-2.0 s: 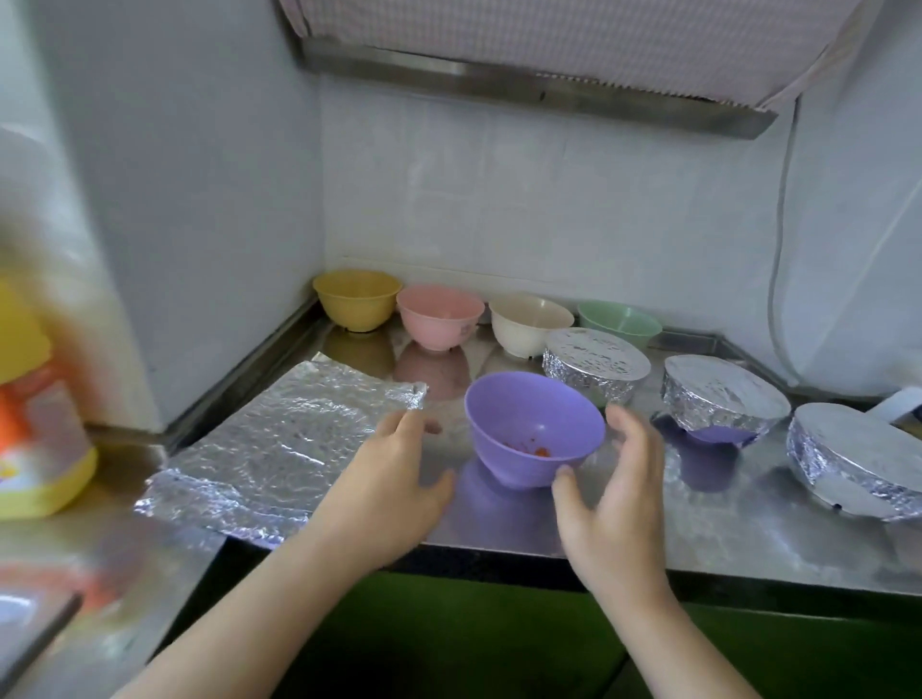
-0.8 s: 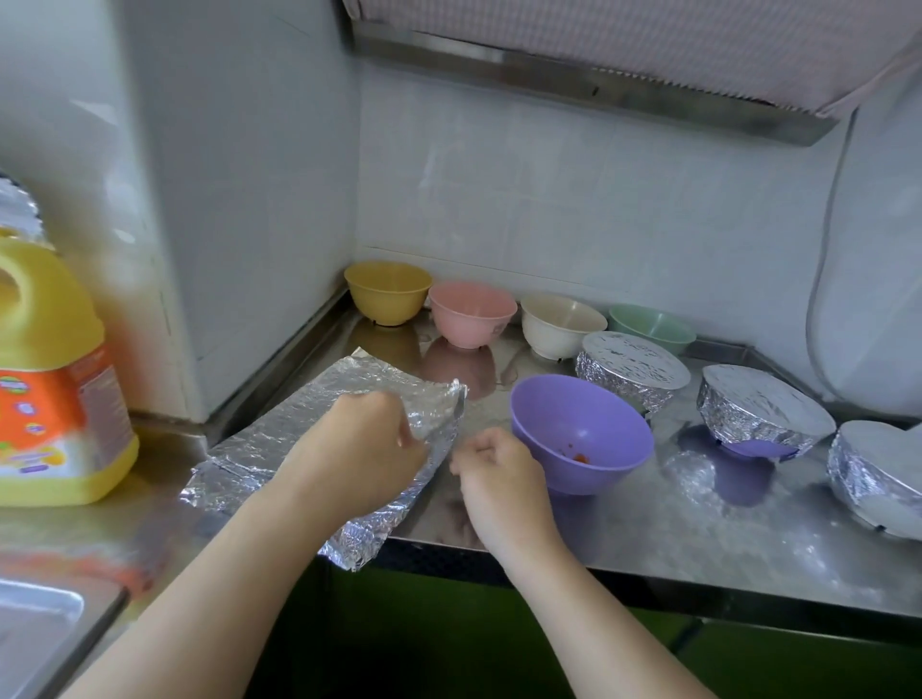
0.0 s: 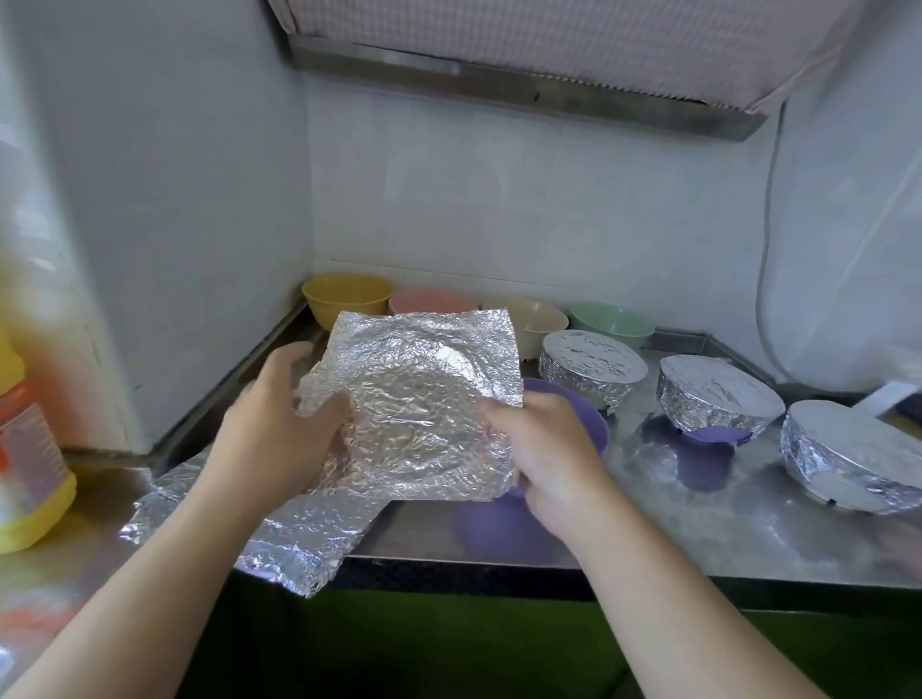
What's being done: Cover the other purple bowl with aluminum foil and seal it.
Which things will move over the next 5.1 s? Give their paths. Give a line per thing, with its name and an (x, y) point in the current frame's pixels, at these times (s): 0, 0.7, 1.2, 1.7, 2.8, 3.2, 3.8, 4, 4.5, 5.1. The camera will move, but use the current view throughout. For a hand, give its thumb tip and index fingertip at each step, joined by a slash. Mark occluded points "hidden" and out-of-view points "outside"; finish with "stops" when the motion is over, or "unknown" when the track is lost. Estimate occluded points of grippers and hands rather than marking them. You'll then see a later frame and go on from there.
purple plastic bowl: (562, 422) (562, 422) (562, 422) (546, 457) (552, 463) (560, 464) (560, 466) (564, 465) (567, 467) hidden
small aluminum foil sheet: (418, 406) (534, 422) (538, 421) (531, 426) (542, 446) (548, 450) (550, 452) (555, 456) (565, 465) (591, 497)
left hand: (349, 392)/(310, 349) (455, 408)/(453, 415) (461, 401)/(452, 418) (530, 415)/(517, 388) (545, 435)/(522, 392) (566, 421)/(555, 402) (565, 419)/(533, 395) (570, 424)/(548, 384) (566, 427)/(556, 388) (575, 435)/(547, 383)
right hand: (470, 402)/(470, 421) (606, 419)/(607, 436) (606, 423)/(612, 433) (546, 381)/(534, 392) (553, 400)/(538, 409) (558, 387)/(550, 381) (567, 400)/(558, 404) (561, 393)/(545, 388) (566, 393)/(552, 399) (560, 394)/(538, 392)

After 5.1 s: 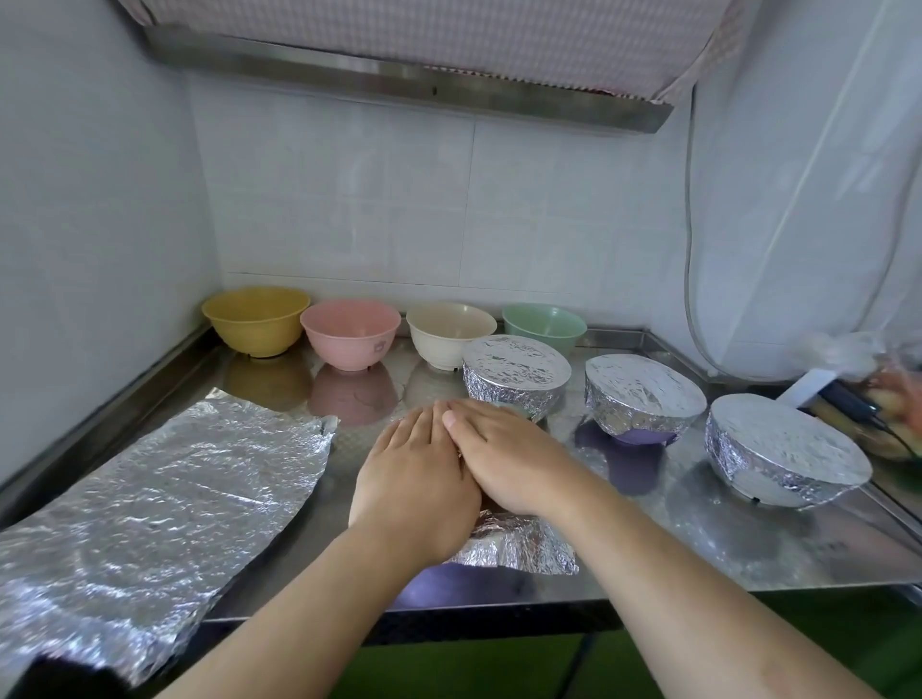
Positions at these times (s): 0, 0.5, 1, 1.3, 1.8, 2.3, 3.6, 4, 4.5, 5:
small aluminum foil sheet: (487, 525) (454, 469) (456, 478) (454, 465) (460, 473) (460, 481) (460, 485) (450, 470) (444, 474) (449, 478)
left hand: (464, 458)/(449, 398) (464, 484)/(429, 409) (444, 446)/(437, 464) (449, 432)/(427, 408) (445, 417)/(435, 424) (452, 423)/(451, 434) (435, 454)/(432, 481) (446, 465)/(421, 436) (463, 496)/(415, 417) (501, 538)/(438, 394)
right hand: (455, 411)/(441, 409) (461, 416)/(463, 395) (468, 439)/(480, 394) (464, 428)/(483, 408) (479, 426)/(478, 406) (470, 422)/(469, 428) (483, 432)/(482, 408) (480, 450)/(483, 432) (467, 435)/(483, 417) (448, 475)/(480, 390)

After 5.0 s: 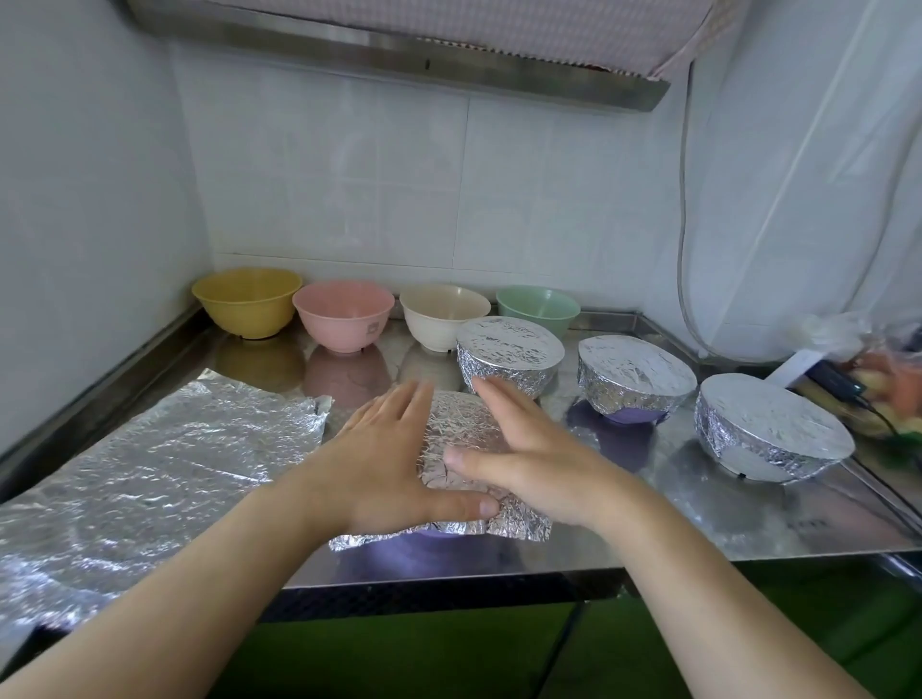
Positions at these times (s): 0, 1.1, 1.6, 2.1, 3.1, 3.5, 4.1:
left hand: (495, 510)/(433, 372) (479, 547)/(426, 376) (462, 547)/(415, 376) (447, 433)/(414, 366) (421, 379)/(411, 415) (458, 414)/(408, 419) (455, 412)/(414, 419)
right hand: (443, 450)/(474, 369) (449, 536)/(486, 382) (454, 526)/(484, 384) (468, 432)/(482, 369) (466, 380)/(458, 407) (517, 405)/(509, 445) (544, 447)/(554, 428)

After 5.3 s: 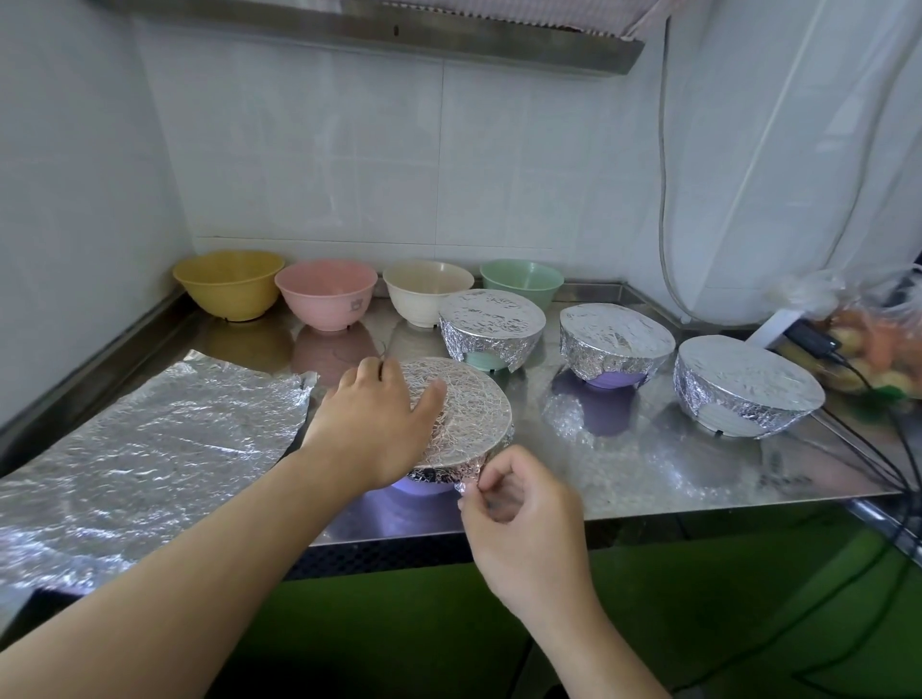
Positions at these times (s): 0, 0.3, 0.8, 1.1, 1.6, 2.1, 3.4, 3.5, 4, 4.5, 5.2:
left hand: (430, 379)/(398, 374) (438, 386)/(396, 376) (428, 380)/(396, 376) (437, 386)/(392, 375) (441, 384)/(393, 372) (436, 386)/(390, 376) (402, 414)/(405, 397) (400, 413)/(402, 403) (401, 408)/(404, 392) (411, 400)/(424, 363) (395, 382)/(387, 373)
right hand: (469, 488)/(485, 499) (479, 488)/(472, 488) (471, 485)/(477, 494) (474, 485)/(481, 494) (507, 476)/(511, 466) (492, 366)/(504, 346) (441, 325)/(437, 358) (418, 325)/(411, 350) (426, 315)/(426, 362) (484, 362)/(453, 367) (475, 343)/(452, 373)

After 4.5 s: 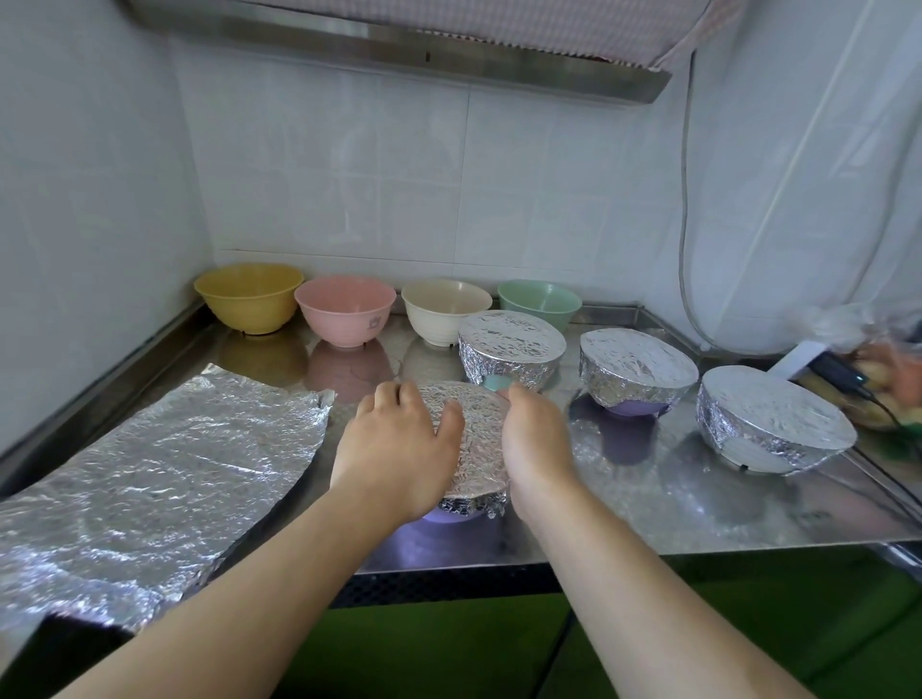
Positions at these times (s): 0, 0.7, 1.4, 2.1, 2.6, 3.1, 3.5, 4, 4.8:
purple plastic bowl: (451, 466) (440, 460) (436, 454) (438, 457) (438, 454) (439, 454) (440, 457) (445, 453) (452, 454)
small aluminum foil sheet: (460, 441) (445, 437) (436, 431) (437, 435) (437, 433) (440, 431) (440, 433) (445, 431) (452, 430)
left hand: (434, 426)/(447, 388) (418, 407)/(409, 397) (377, 377)/(407, 389) (366, 412)/(392, 390) (402, 366)/(418, 387) (422, 380)/(383, 361) (469, 511)/(384, 370) (482, 522)/(391, 363) (479, 524)/(391, 365)
right hand: (510, 389)/(476, 392) (499, 369)/(475, 399) (474, 354)/(460, 383) (496, 374)/(477, 380) (495, 383)/(485, 378) (496, 379)/(474, 392) (500, 376)/(474, 382) (495, 382)/(475, 388) (514, 391)/(502, 378)

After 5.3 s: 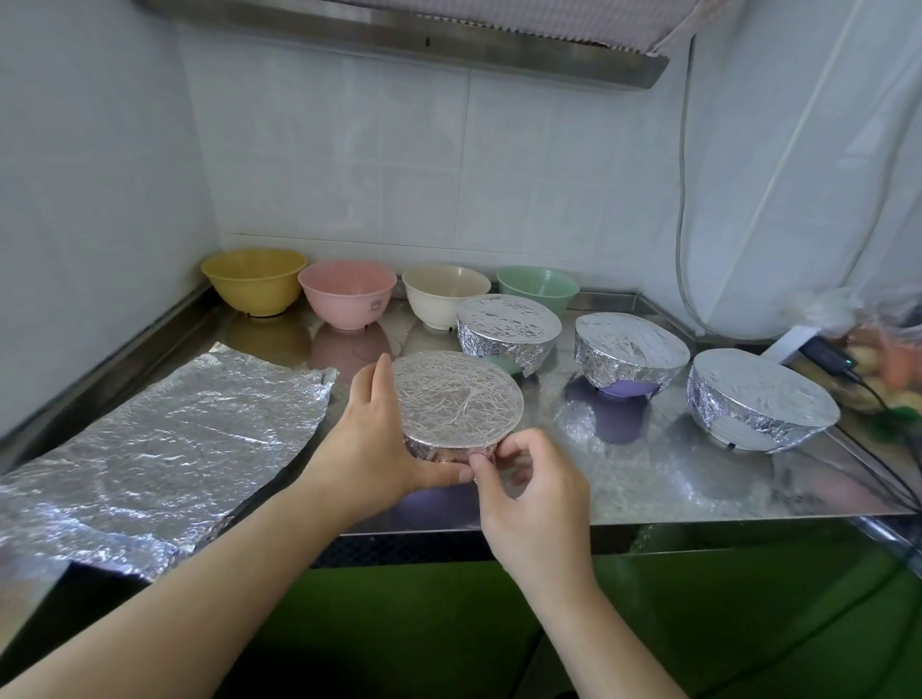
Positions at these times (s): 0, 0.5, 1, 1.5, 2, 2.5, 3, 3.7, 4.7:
left hand: (482, 476)/(386, 346) (472, 474)/(384, 348) (464, 480)/(390, 343) (465, 463)/(390, 332) (466, 466)/(396, 335) (470, 466)/(398, 330) (476, 465)/(399, 331) (412, 349)/(410, 336) (406, 368)/(392, 346)
right hand: (475, 454)/(498, 463) (492, 468)/(494, 472) (484, 462)/(496, 466) (476, 466)/(519, 358) (492, 470)/(517, 366) (470, 464)/(510, 354) (460, 462)/(512, 353) (515, 371)/(520, 352) (501, 349)/(500, 341)

